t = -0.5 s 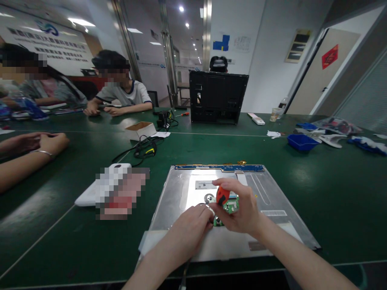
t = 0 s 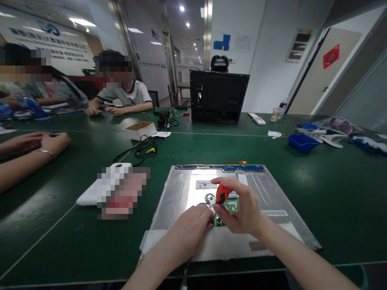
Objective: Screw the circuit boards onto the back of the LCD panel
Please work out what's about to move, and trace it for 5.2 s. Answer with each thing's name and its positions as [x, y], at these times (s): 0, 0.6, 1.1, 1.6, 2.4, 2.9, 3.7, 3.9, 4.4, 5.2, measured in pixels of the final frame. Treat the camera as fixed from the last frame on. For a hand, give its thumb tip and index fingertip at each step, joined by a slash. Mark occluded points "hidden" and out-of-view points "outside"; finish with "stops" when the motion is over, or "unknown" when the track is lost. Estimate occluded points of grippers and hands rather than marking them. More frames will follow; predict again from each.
right hand: [218, 205]/[221, 185] [217, 206]/[218, 186] [224, 203]/[220, 186] [220, 207]/[224, 187] [217, 205]/[214, 187] [217, 209]/[214, 187] [218, 208]/[213, 191] [220, 207]/[213, 190] [217, 206]/[213, 187] [218, 206]/[217, 184]

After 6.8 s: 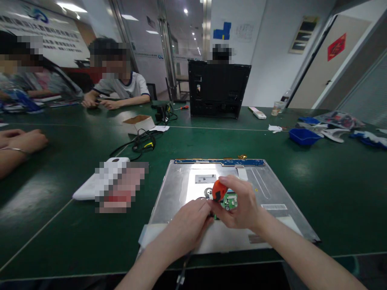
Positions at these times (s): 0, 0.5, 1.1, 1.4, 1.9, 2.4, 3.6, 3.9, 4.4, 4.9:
orange and black screwdriver: [218, 194] [219, 194] [217, 194] [217, 194] [217, 192] [217, 192] [220, 193] [219, 193] [218, 192] [235, 176]
right hand: [214, 202]/[218, 179] [216, 201]/[218, 180] [216, 202]/[216, 181] [215, 202]/[216, 182] [219, 201]/[216, 179] [218, 200]/[215, 178] [218, 201]/[219, 178] [217, 202]/[217, 179] [216, 199]/[217, 176] [229, 182]/[243, 160]

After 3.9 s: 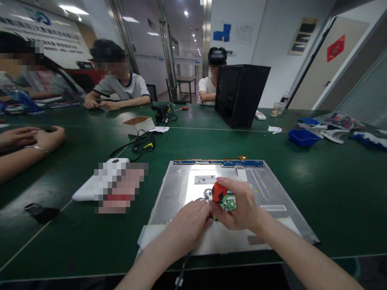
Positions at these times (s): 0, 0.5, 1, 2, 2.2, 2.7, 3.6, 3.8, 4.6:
orange and black screwdriver: [218, 194] [217, 193] [234, 177] [260, 167] [259, 161] [258, 160] [258, 163] [258, 163] [258, 158]
left hand: [207, 218]/[213, 216] [208, 219]/[213, 216] [206, 221]/[212, 220] [199, 177]/[199, 180] [214, 175]/[215, 179] [238, 187]/[237, 190] [241, 190]/[239, 191] stops
right hand: [216, 203]/[216, 180] [215, 200]/[216, 177] [228, 183]/[242, 161] [261, 158]/[266, 157] [261, 152]/[266, 150] [260, 151]/[264, 151] [260, 154]/[265, 152] [260, 155]/[265, 152] [256, 153]/[262, 139]

